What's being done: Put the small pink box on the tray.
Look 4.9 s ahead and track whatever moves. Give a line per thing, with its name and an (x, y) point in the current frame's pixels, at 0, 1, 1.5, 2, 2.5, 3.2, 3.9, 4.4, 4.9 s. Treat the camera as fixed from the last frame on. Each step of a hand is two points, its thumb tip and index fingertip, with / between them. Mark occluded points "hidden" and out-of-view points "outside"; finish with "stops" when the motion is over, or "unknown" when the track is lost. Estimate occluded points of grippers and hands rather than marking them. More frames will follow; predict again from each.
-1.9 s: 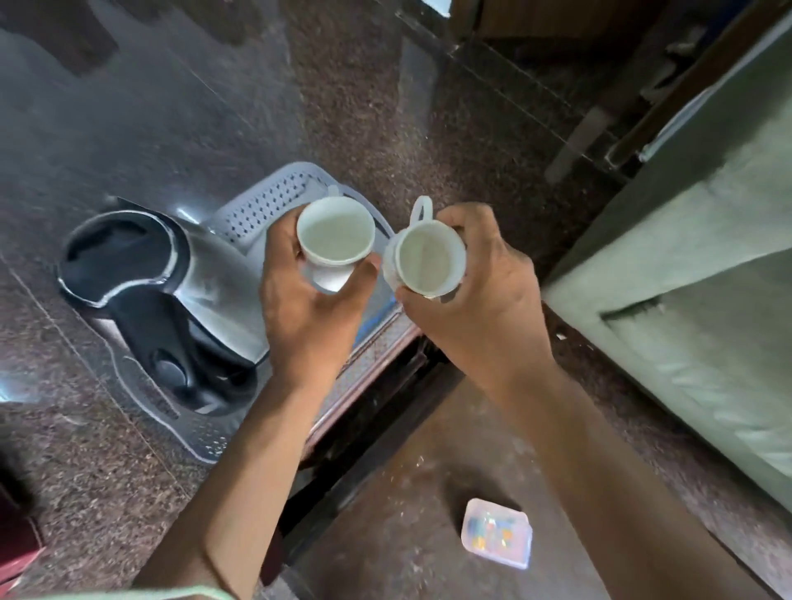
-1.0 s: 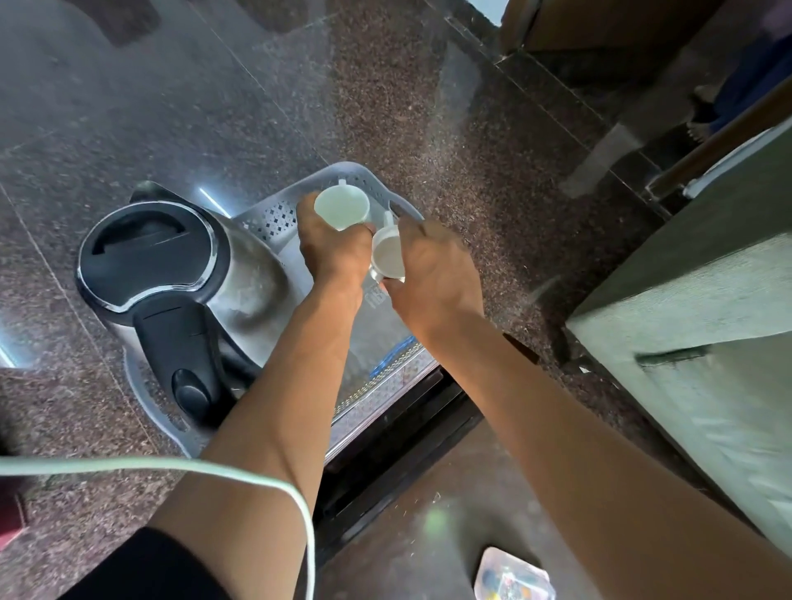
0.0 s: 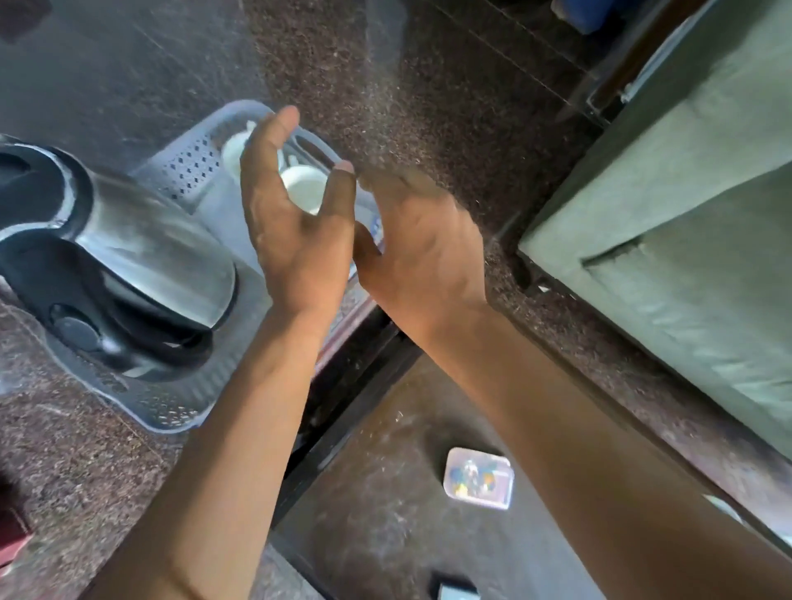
small pink box: hidden outside outside outside (705, 593) (446, 436) (279, 302) (256, 271) (244, 248)
small pink box: (478, 478) (478, 478) (478, 478) (478, 478) (470, 477) (459, 477) (439, 316) (330, 224) (313, 261)
left hand: (336, 173)/(293, 125) outside outside outside outside/(657, 496) (478, 454)/(425, 365) (327, 316)/(266, 247) (294, 284)/(219, 228) (281, 258)/(200, 209)
right hand: (352, 227)/(366, 187) outside outside outside outside/(753, 554) (466, 501)/(444, 445) (416, 321)/(421, 268) (332, 243)/(353, 211) (298, 275)/(311, 258)

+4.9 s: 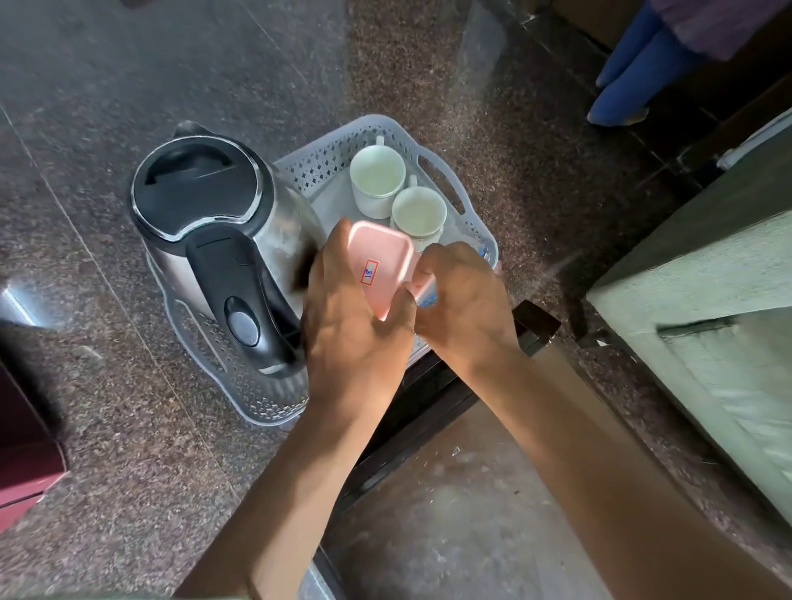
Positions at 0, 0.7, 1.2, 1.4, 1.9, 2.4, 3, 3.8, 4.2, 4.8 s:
small pink box: (377, 266) (378, 257) (393, 257) (388, 256) (368, 219) (337, 205) stops
small pink box: (422, 285) (387, 282) (361, 281) (361, 281) (361, 281) (361, 281) (361, 281) (380, 269) (369, 257) (369, 257)
left hand: (405, 281)/(339, 219) (414, 273)/(340, 210) (388, 252)/(361, 218) (381, 263)/(373, 223) (381, 323)/(372, 263) (380, 362)/(367, 297) (377, 395)/(378, 352) (351, 390)/(373, 348) (357, 395)/(378, 351) (531, 500)/(530, 439)
right hand: (403, 295)/(419, 281) (428, 290)/(423, 272) (426, 296)/(428, 255) (393, 305)/(405, 239) (361, 268)/(387, 207) (335, 234)/(348, 211) (338, 228)/(341, 214) (386, 297)/(404, 259) (360, 287)/(390, 257) (620, 450)/(624, 419)

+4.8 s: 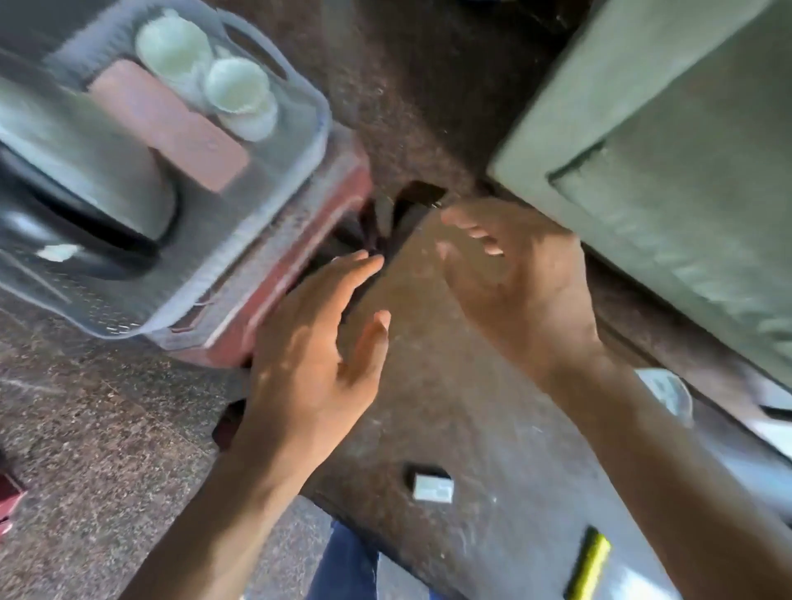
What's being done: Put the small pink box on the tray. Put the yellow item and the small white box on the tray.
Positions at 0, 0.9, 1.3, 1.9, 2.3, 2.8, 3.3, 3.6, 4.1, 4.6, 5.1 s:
yellow plastic stick: (589, 567) (589, 567) (612, 566) (642, 561) (656, 550) (673, 549) (612, 467) (528, 368) (295, 209) (199, 167) (241, 197)
bunch of white paper sachets: hidden outside outside outside outside outside (675, 511) (585, 388) (361, 161) (224, 126) (251, 178)
left hand: (379, 310)/(373, 260) (645, 541)/(650, 507) (623, 535)/(620, 495) (670, 544)/(683, 541) (676, 561)/(690, 562) (689, 557)/(714, 564) (628, 468)/(652, 474) (556, 369)/(563, 367) (319, 195)/(319, 219) (189, 178)/(197, 173) (238, 192)/(240, 184)
right hand: (450, 242)/(453, 215) (588, 567)/(621, 545) (615, 562)/(636, 539) outside/(719, 569) outside outside (662, 521)/(660, 517) (580, 405)/(579, 402) (385, 184)/(374, 176) (251, 125)/(230, 130) (281, 154)/(268, 171)

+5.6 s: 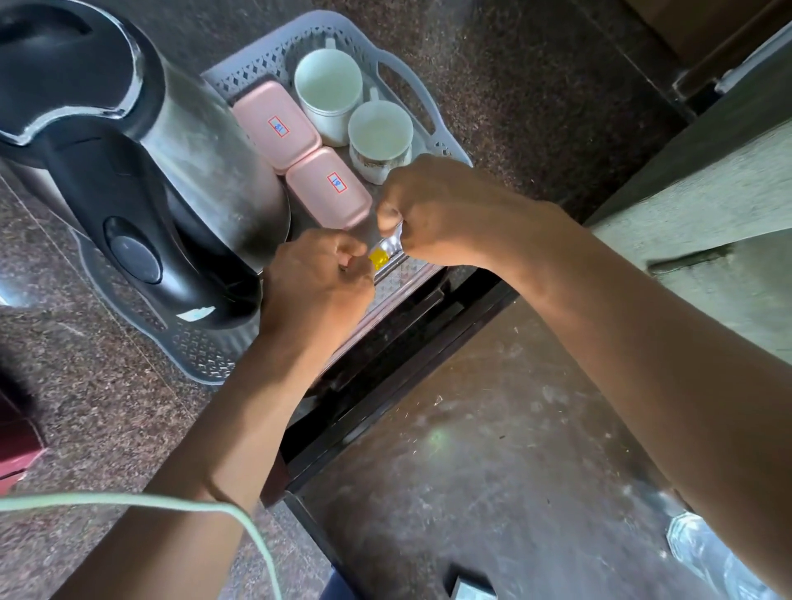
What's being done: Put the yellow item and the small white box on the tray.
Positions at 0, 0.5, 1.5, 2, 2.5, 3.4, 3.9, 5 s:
yellow plastic stick: (376, 260) (363, 290) (363, 290) (363, 290) (363, 290) (363, 290) (363, 290) hidden
bunch of white paper sachets: (394, 240) (411, 224) stops
small white box: (473, 591) (473, 591) hidden hidden outside (509, 345) (446, 194) (393, 192)
left hand: (356, 255)/(362, 246) (387, 285)/(401, 232) outside/(545, 595) outside/(508, 597) outside/(553, 599) (505, 337)/(490, 305) (373, 306)/(373, 269) (358, 314)/(374, 264)
right hand: (415, 222)/(385, 223) (431, 224)/(406, 209) outside outside/(608, 591) outside/(590, 596) (503, 375)/(508, 309) (445, 192)/(444, 156) (416, 181)/(427, 148)

